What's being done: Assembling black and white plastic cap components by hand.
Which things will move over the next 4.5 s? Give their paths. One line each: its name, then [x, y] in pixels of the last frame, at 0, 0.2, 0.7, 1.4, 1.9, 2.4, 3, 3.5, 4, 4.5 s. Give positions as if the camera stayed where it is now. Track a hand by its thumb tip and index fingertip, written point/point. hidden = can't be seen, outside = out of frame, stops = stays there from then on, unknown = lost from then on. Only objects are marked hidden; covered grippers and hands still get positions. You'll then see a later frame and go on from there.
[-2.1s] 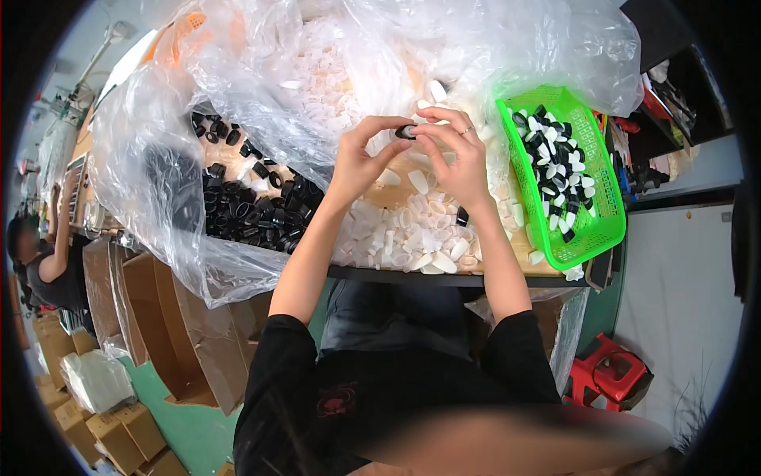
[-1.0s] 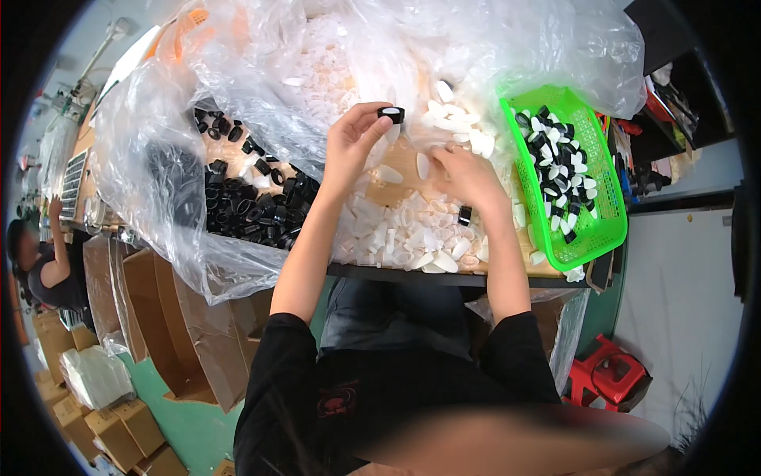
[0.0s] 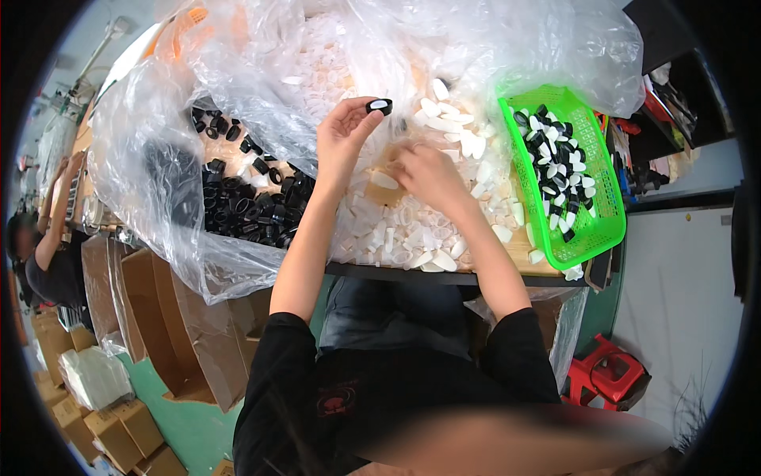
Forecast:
black oval cap with white insert: [379, 106] [394, 115] [408, 128] [412, 125] [409, 140] hidden hidden hidden hidden hidden
black oval plastic collar: hidden hidden hidden hidden hidden hidden [348, 105] [400, 114] [401, 121] [403, 120]
left hand: [381, 115]/[378, 101] [388, 127]/[389, 107] [407, 140]/[410, 119] [405, 139]/[398, 113] [399, 145]/[394, 128] [267, 164]/[262, 162] [353, 103]/[357, 94] [394, 116]/[399, 107] [395, 119]/[407, 110] [395, 119]/[406, 109]
right hand: [399, 167]/[397, 160] [408, 156]/[407, 151] [434, 139]/[423, 128] [417, 141]/[422, 116] [414, 147]/[418, 131] [521, 109]/[541, 100] [442, 135]/[439, 130] [436, 186]/[436, 181] [430, 153]/[433, 151] [421, 171]/[414, 162]

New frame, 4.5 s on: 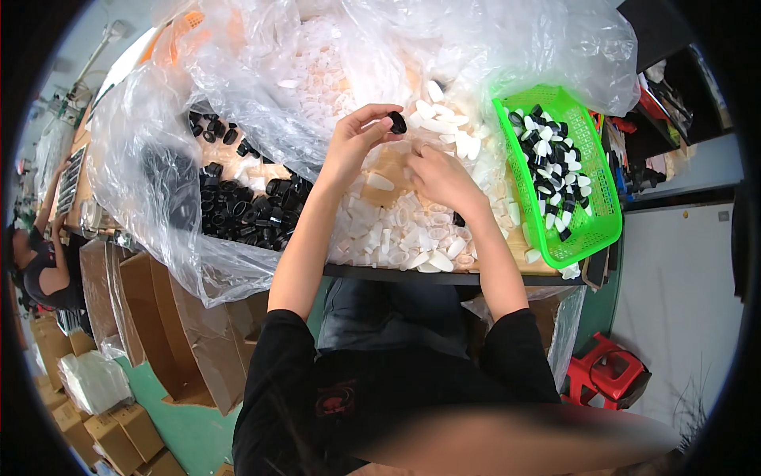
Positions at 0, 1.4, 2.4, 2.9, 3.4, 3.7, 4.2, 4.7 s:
black oval plastic collar: [397, 123] [407, 125] [410, 124] [418, 120] [419, 120] [425, 118] [415, 123] [412, 126]
white tapered plastic insert: hidden [419, 123] [424, 127] [431, 122] [429, 121] [407, 125] [400, 127] hidden
left hand: [389, 121]/[400, 112] [401, 129]/[412, 111] [396, 126]/[402, 116] [405, 127]/[408, 125] [403, 127]/[402, 127] [393, 127]/[393, 131] [404, 128]/[409, 123] [398, 123]/[403, 125]
right hand: [417, 173]/[409, 164] [417, 129]/[430, 132] [413, 134]/[439, 124] [419, 131]/[440, 121] [421, 130]/[438, 122] [426, 131]/[434, 120] [418, 135]/[422, 126] [419, 136]/[419, 127]

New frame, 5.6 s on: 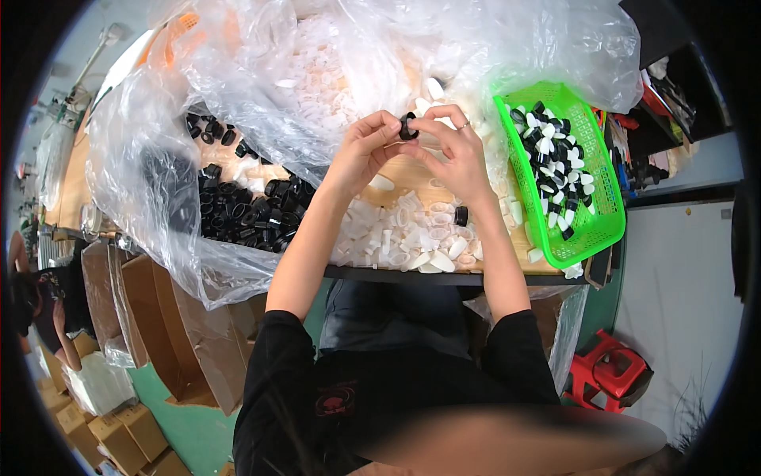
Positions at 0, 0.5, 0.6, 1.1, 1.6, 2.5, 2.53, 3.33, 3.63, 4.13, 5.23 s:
black oval plastic collar: [408, 126] [407, 124] [412, 128] [407, 122] [415, 121] [411, 128] [412, 125] [415, 127] [414, 128] [396, 113] [413, 127]
white tapered plastic insert: hidden [388, 124] [393, 125] [390, 124] [399, 123] [413, 125] [413, 125] [415, 127] [407, 122] [395, 114] hidden
left hand: [394, 122]/[400, 127] [396, 124]/[395, 127] [400, 125]/[398, 127] [400, 123]/[398, 125] [402, 125]/[405, 124] [407, 131]/[410, 122] [405, 129]/[409, 119] [411, 136]/[417, 117] [409, 139]/[416, 119] [400, 126]/[395, 107] [412, 133]/[415, 120]
right hand: [406, 149]/[414, 127] [408, 153]/[413, 136] [410, 149]/[417, 134] [409, 145]/[414, 130] [423, 131]/[419, 125] [425, 140]/[418, 127] [434, 133]/[428, 120] [434, 129]/[438, 123] [428, 136]/[428, 129] [430, 136]/[426, 129] [419, 134]/[416, 122]

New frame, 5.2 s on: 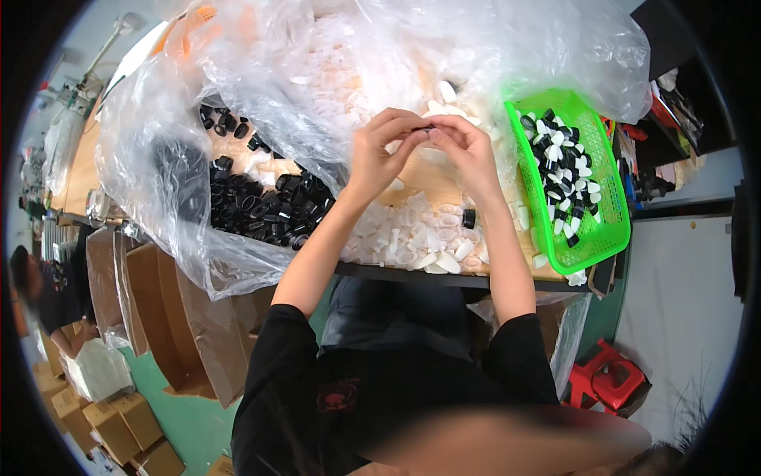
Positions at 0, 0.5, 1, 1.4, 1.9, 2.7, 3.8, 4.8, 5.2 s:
black oval plastic collar: [423, 129] [425, 132] [537, 130] hidden hidden hidden hidden hidden hidden
black oval plastic collar: hidden hidden hidden [363, 118] [410, 114] [422, 116] [429, 120] [438, 118] [436, 118]
white tapered plastic insert: hidden hidden hidden hidden [454, 120] [437, 122] [443, 122] [423, 123] [419, 123]
left hand: [422, 135]/[426, 122] [408, 137]/[414, 126] [279, 176]/[278, 173] [354, 113]/[369, 104] [405, 116]/[415, 100] [411, 120]/[413, 108] [414, 121]/[417, 122] [411, 118]/[414, 123] [420, 125]/[420, 131]
right hand: [430, 136]/[426, 124] [442, 129]/[441, 122] [534, 119]/[536, 108] [444, 136]/[438, 126] [455, 131]/[453, 113] [438, 127]/[442, 123] [428, 133]/[451, 118] [440, 127]/[437, 118] [439, 128]/[433, 120]

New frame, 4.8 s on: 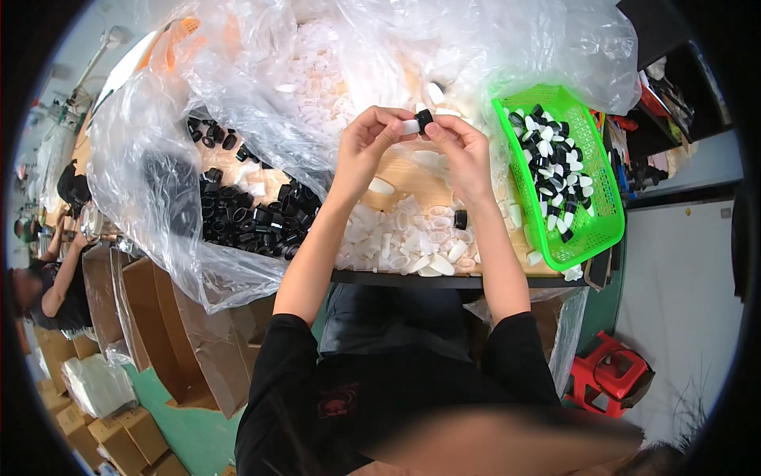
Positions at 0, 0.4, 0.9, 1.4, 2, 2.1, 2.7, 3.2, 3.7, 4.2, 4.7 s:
black oval plastic collar: [424, 120] [423, 120] [421, 123] [394, 117] [407, 131] [407, 132] [408, 134] [386, 115] [397, 123] [390, 120] [402, 129]
white tapered plastic insert: [410, 126] [406, 126] [404, 127] [394, 118] [409, 131] [409, 132] [395, 123] [385, 117] [397, 123] [390, 120] [402, 129]
left hand: [397, 121]/[401, 126] [407, 128]/[407, 134] [407, 134]/[404, 133] [399, 130]/[393, 107] [412, 142]/[407, 121] [413, 143]/[408, 122] [413, 142]/[411, 122] [394, 125]/[385, 108] [402, 133]/[396, 115] [395, 132]/[392, 113] [400, 138]/[399, 119]
right hand: [427, 129]/[424, 120] [426, 130]/[420, 122] [428, 129]/[423, 123] [415, 199]/[412, 189] [432, 138]/[428, 132] [430, 139]/[425, 133] [431, 140]/[421, 131] [454, 183]/[452, 180] [431, 165]/[432, 157] [417, 170]/[416, 166] [422, 139]/[423, 136]

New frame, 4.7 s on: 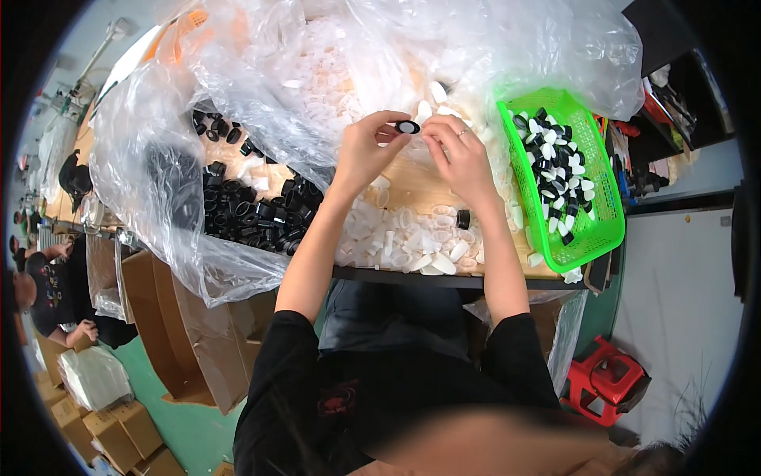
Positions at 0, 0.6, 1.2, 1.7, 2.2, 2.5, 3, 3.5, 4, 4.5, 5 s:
black oval plastic collar: [407, 127] [398, 118] [396, 120] [413, 132] [416, 134] [554, 128] hidden hidden hidden hidden hidden
black oval plastic collar: hidden hidden hidden hidden hidden hidden [252, 123] [405, 116] [411, 127] [415, 134] [411, 129]
white tapered plastic insert: hidden hidden hidden hidden hidden hidden hidden [441, 111] [421, 136] [424, 137] [428, 133]
left hand: [404, 136]/[404, 117] [399, 130]/[397, 111] [384, 117]/[397, 112] [411, 133]/[416, 124] [403, 133]/[410, 121] [254, 132]/[253, 122] [263, 130]/[251, 124] [396, 120]/[403, 102] [403, 130]/[413, 114] [408, 136]/[419, 122] [404, 131]/[413, 118]
right hand: [427, 138]/[427, 135] [401, 197]/[396, 194] [411, 174]/[406, 170] [425, 135]/[422, 125] [426, 131]/[432, 121] [538, 118]/[546, 109] [457, 135]/[455, 130] [443, 128]/[446, 120] [428, 139]/[431, 131] [430, 136]/[432, 130] [416, 139]/[427, 120]

